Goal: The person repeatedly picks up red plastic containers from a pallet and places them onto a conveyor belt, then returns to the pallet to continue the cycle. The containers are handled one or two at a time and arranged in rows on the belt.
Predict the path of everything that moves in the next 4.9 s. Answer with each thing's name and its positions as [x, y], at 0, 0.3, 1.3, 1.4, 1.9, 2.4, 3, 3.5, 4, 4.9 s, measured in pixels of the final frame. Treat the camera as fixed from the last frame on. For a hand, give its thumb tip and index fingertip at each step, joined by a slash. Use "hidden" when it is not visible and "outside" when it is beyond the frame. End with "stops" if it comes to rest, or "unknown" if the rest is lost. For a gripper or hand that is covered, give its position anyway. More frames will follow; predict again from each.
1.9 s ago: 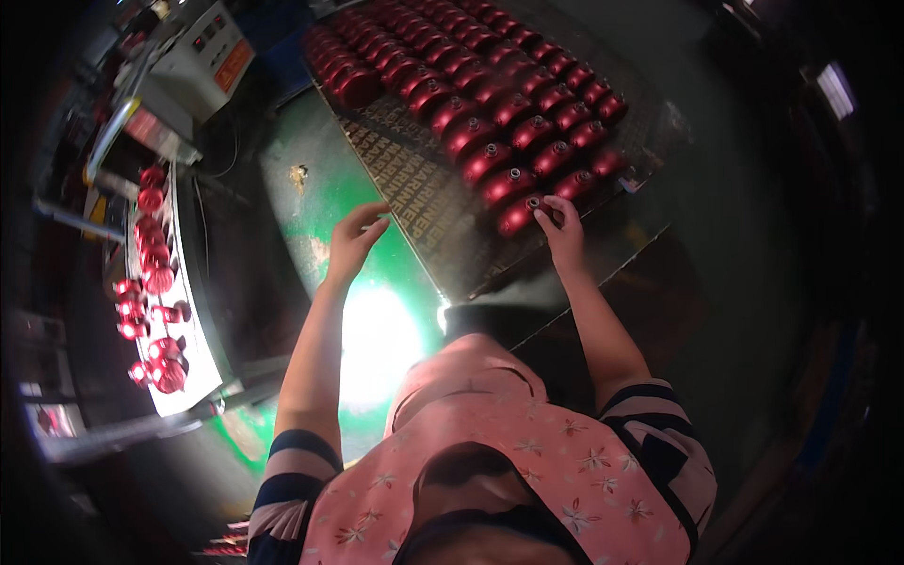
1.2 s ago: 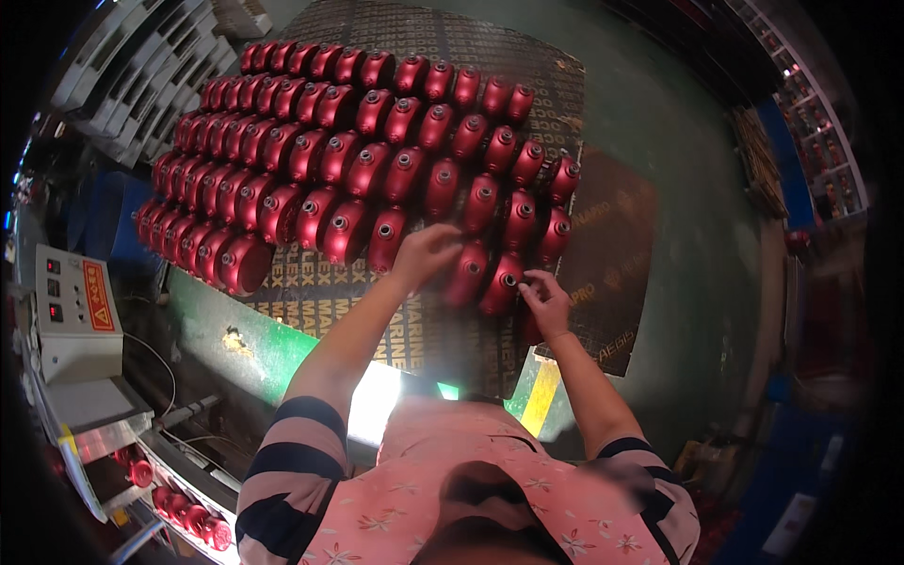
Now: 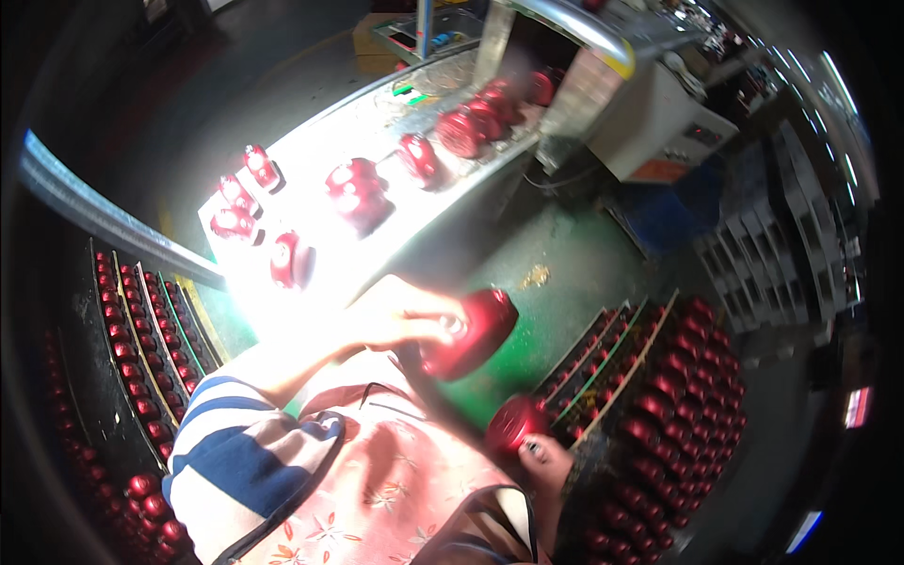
red plastic container: [517, 428] [471, 167] [312, 157] [312, 157] [312, 157] [312, 157] [312, 157] hidden hidden hidden
red plastic container: [490, 307] [469, 174] [304, 83] [291, 65] [291, 65] [291, 65] [291, 65] hidden hidden hidden
red plastic container: [469, 333] [329, 127] [277, 180] [277, 180] [277, 180] [277, 180] hidden hidden hidden hidden
red plastic container: hidden hidden [248, 191] [246, 184] [193, 186] [193, 186] hidden hidden hidden hidden
red plastic container: hidden hidden hidden [416, 157] [435, 136] [432, 132] [456, 153] hidden hidden hidden
red plastic container: hidden hidden [418, 166] [418, 166] [442, 143] [494, 107] [501, 105] hidden hidden hidden
red plastic container: hidden hidden hidden hidden hidden hidden hidden hidden [668, 458] [648, 483]
red plastic container: hidden hidden hidden hidden hidden hidden hidden hidden [652, 482] [628, 509]
red plastic container: hidden hidden hidden hidden hidden hidden hidden hidden [671, 433] [652, 463]
left hand: [449, 334]/[461, 316] [310, 139]/[315, 118] [240, 191]/[240, 186] [240, 190]/[237, 182] [421, 147]/[425, 121] [434, 133]/[439, 120] [450, 146]/[439, 128] [568, 249]/[580, 241] [690, 426]/[692, 424] [667, 466]/[669, 468]
right hand: [518, 450]/[524, 440] [508, 204]/[505, 184] [313, 138]/[303, 127] [334, 117]/[326, 99] [449, 189]/[461, 160] [485, 150]/[479, 133] [483, 127]/[494, 116] [624, 477]/[629, 473] [660, 476]/[669, 473] [652, 487]/[656, 485]

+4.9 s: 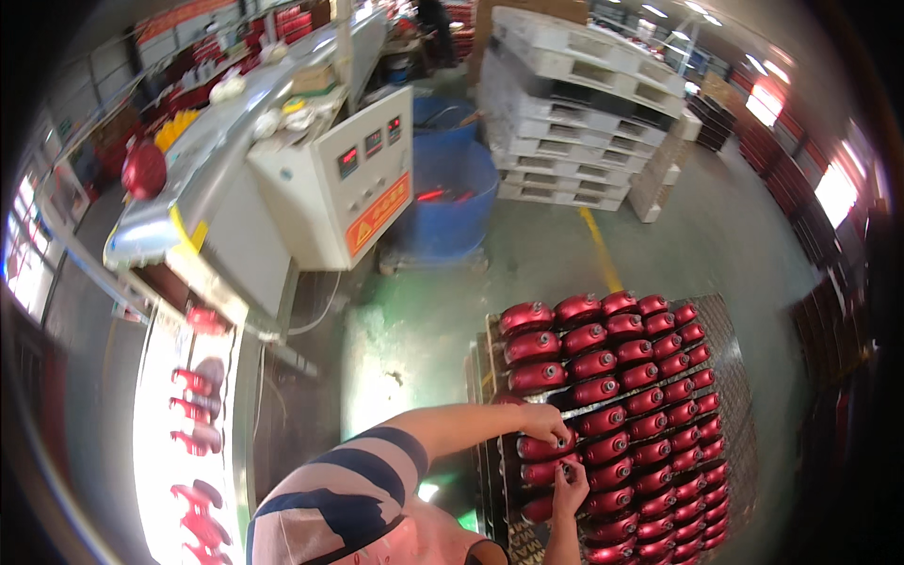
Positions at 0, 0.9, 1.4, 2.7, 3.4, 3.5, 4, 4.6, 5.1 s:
red plastic container: [548, 472] [194, 499] [131, 417] [183, 539] [183, 539] [183, 539] hidden hidden hidden
red plastic container: [541, 507] [202, 533] [145, 405] [172, 511] [172, 511] [172, 511] hidden hidden hidden
red plastic container: [545, 445] [163, 509] [153, 437] [180, 525] [180, 525] [180, 525] hidden hidden hidden
red plastic container: hidden hidden [195, 468] [193, 545] [193, 545] hidden hidden hidden hidden
red plastic container: hidden hidden [191, 535] [215, 488] [223, 512] [227, 514] hidden hidden hidden
red plastic container: hidden hidden [188, 513] [200, 455] [199, 428] [199, 428] hidden hidden hidden
red plastic container: hidden hidden hidden hidden hidden hidden [588, 506] [574, 524] [560, 542]
red plastic container: hidden hidden hidden hidden hidden hidden [588, 526] [584, 535] [571, 555]
red plastic container: hidden hidden hidden hidden hidden hidden [592, 543] [576, 560] [473, 562]
left hand: [554, 449]/[563, 444] [140, 529]/[133, 517] [134, 443]/[132, 436] [215, 498]/[209, 491] [211, 506]/[205, 498] [210, 507]/[200, 499] [553, 506]/[570, 495] [587, 529]/[601, 518] [551, 558]/[563, 550]
right hand: [560, 468]/[566, 463] [241, 486]/[229, 476] [136, 417]/[134, 415] [219, 464]/[206, 438] [358, 513]/[369, 495] [418, 530]/[436, 514] [594, 542]/[609, 540] [585, 540]/[599, 532] [570, 561]/[576, 554]

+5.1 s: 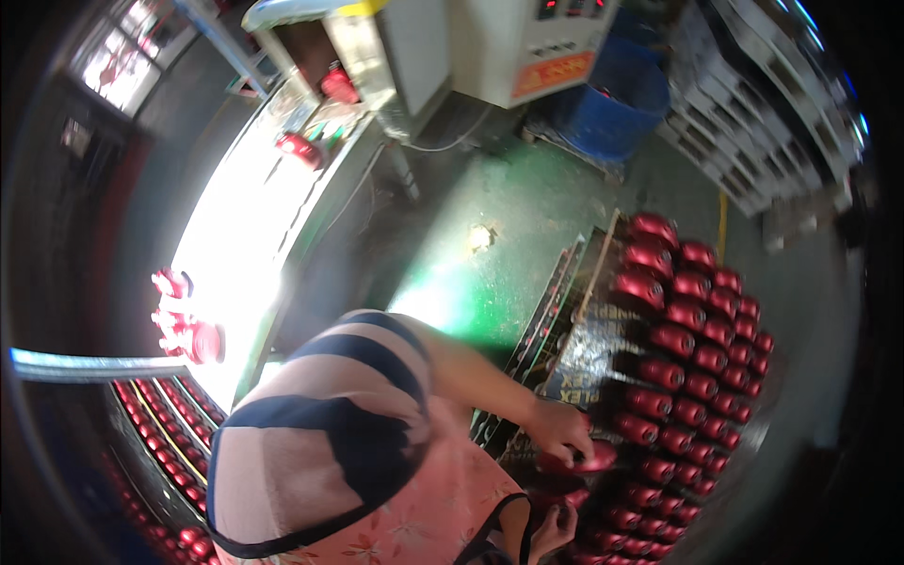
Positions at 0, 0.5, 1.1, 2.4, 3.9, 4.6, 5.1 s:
red plastic container: [579, 456] [263, 215] [256, 213] [227, 254] hidden hidden hidden
red plastic container: [561, 499] [330, 207] [277, 174] [247, 214] hidden hidden hidden
red plastic container: [473, 420] [344, 238] [304, 160] [262, 175] hidden hidden hidden
red plastic container: hidden hidden hidden hidden [678, 212] [666, 220] [404, 223]
red plastic container: hidden hidden hidden hidden [691, 189] [677, 193] [406, 225]
red plastic container: hidden hidden hidden hidden [674, 351] [639, 388] [580, 401]
red plastic container: hidden hidden hidden hidden [697, 253] [638, 399] [464, 324]
left hand: [567, 465]/[585, 462] [240, 224]/[243, 212] [245, 205]/[242, 200] [209, 253]/[208, 237] [648, 217]/[661, 221] [624, 218]/[632, 220] [406, 254]/[415, 242]
right hand: [556, 506]/[567, 501] [332, 219]/[328, 203] [268, 168]/[265, 165] [237, 233]/[249, 196] [640, 246]/[645, 248] [632, 390]/[637, 397] [572, 410]/[582, 404]

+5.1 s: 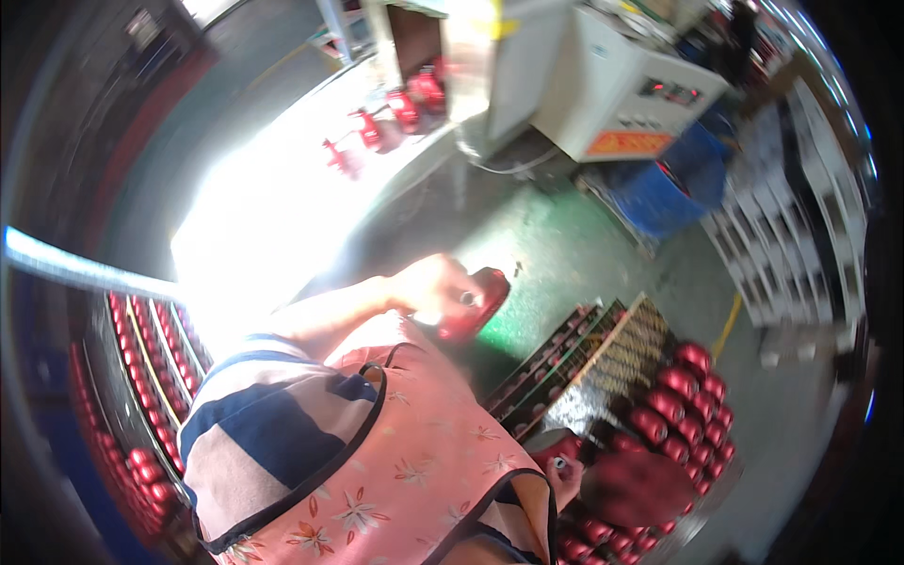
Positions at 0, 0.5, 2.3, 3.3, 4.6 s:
red plastic container: [475, 304] [244, 224] [345, 137] hidden hidden
red plastic container: [466, 288] [223, 256] [316, 158] hidden hidden
red plastic container: [555, 455] [327, 212] [376, 111] hidden hidden
red plastic container: [488, 381] [332, 241] [406, 92] hidden hidden
red plastic container: hidden hidden [626, 398] [665, 383] [271, 197]
red plastic container: hidden hidden [614, 421] [643, 404] [314, 167]
red plastic container: hidden hidden hidden [630, 434] [346, 176]
left hand: [460, 316]/[470, 307] [257, 251]/[259, 241] [459, 215]/[472, 206] [656, 380]/[666, 378] [275, 206]/[276, 203]
right hand: [547, 460]/[556, 457] [341, 235]/[339, 223] [596, 422]/[613, 432] [637, 400]/[648, 400] [324, 176]/[320, 172]

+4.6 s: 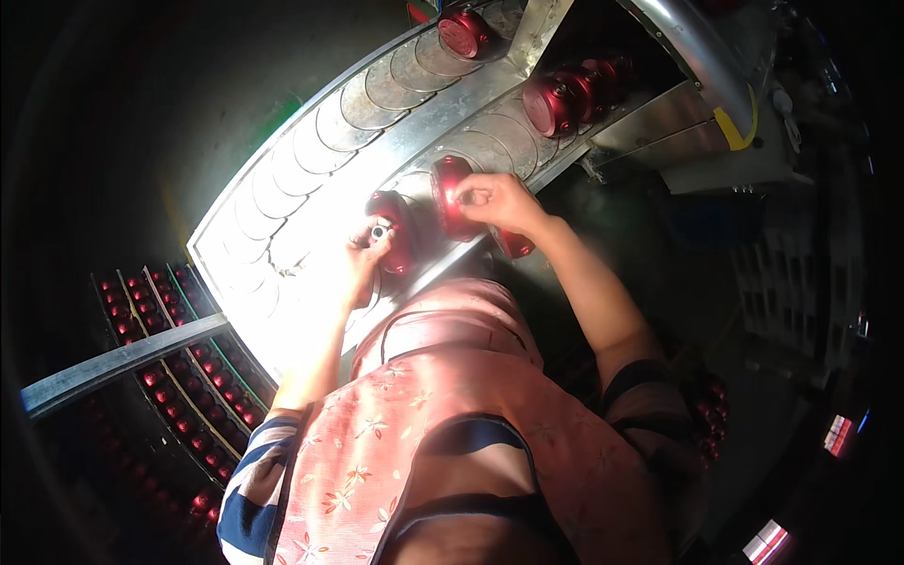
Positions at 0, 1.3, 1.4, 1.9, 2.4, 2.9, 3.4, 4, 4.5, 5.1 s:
red plastic container: [391, 232] [464, 135] [464, 135] hidden hidden hidden hidden hidden hidden hidden
red plastic container: [455, 196] [499, 109] [499, 109] hidden hidden hidden hidden hidden hidden hidden
red plastic container: [514, 237] [536, 88] [536, 88] hidden hidden hidden hidden hidden hidden hidden
red plastic container: hidden hidden hidden [650, 420] [649, 422] [650, 425] [552, 277] [413, 189] [477, 140] [477, 140]
red plastic container: hidden hidden hidden [668, 408] [664, 404] [655, 398] [572, 347] [397, 239] [425, 200] [447, 160]
red plastic container: hidden hidden hidden [628, 428] [626, 432] [619, 438] [582, 327] [455, 159] [520, 117] [520, 117]
red plastic container: hidden hidden hidden [609, 442] [599, 438] [587, 444] [576, 365] [512, 190] [543, 131] [558, 80]
left hand: [390, 238]/[388, 229] [532, 184]/[540, 186] [554, 199]/[561, 201] [674, 397]/[681, 400] [643, 422]/[652, 425] [633, 408]/[639, 407] [533, 282]/[539, 272] [422, 205]/[418, 197] [419, 183]/[413, 173] [524, 172]/[529, 170]
right hand: [466, 210]/[458, 201] [577, 362]/[591, 360] [577, 375]/[589, 375] [620, 446]/[625, 454] [619, 432]/[622, 438] [603, 432]/[607, 434] [578, 342]/[586, 335] [466, 180]/[458, 170] [516, 115]/[505, 104] [621, 319]/[634, 311]

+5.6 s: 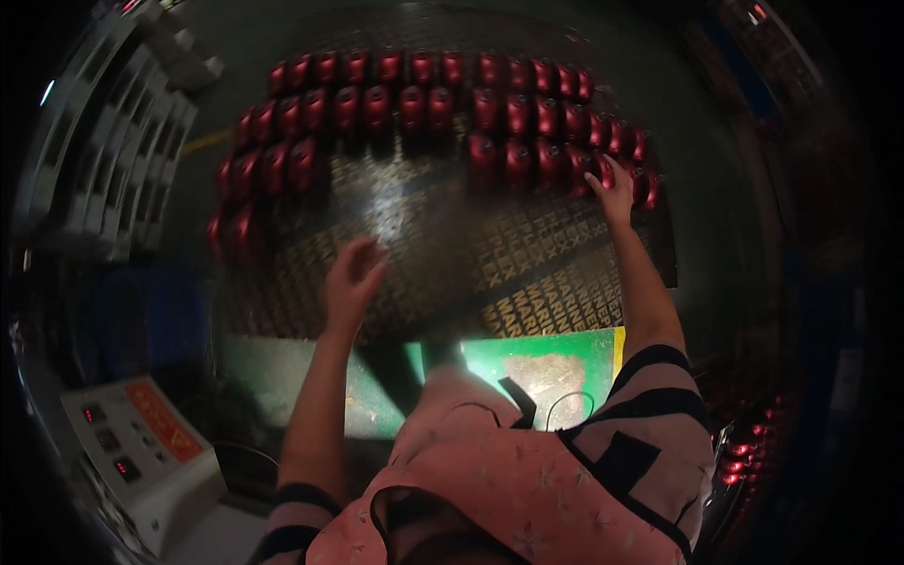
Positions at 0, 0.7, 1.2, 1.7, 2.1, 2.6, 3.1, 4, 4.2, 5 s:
red plastic container: [517, 164] [504, 182] [446, 278] [440, 551] [462, 549] [436, 556] [443, 558] hidden hidden hidden
red plastic container: [482, 161] [472, 164] [397, 308] [469, 506] outside hidden hidden hidden hidden hidden
red plastic container: [549, 165] [539, 172] [508, 258] [417, 556] outside outside outside hidden hidden hidden
red plastic container: [579, 169] [571, 200] [562, 268] [418, 508] [405, 559] outside outside hidden hidden hidden
left hand: [384, 266]/[375, 246] [519, 174]/[514, 157] [452, 309]/[447, 300] [460, 561]/[453, 564] [465, 558]/[463, 560] outside [476, 559]/[471, 563] [503, 150]/[493, 133] [505, 63]/[500, 51] [512, 77]/[507, 67]
right hand: [585, 175]/[603, 155] [547, 171]/[549, 157] [528, 259]/[526, 246] [410, 517]/[396, 523] outside outside [370, 534]/[353, 536] [664, 141]/[668, 134] [654, 137]/[653, 128] [634, 149]/[630, 137]

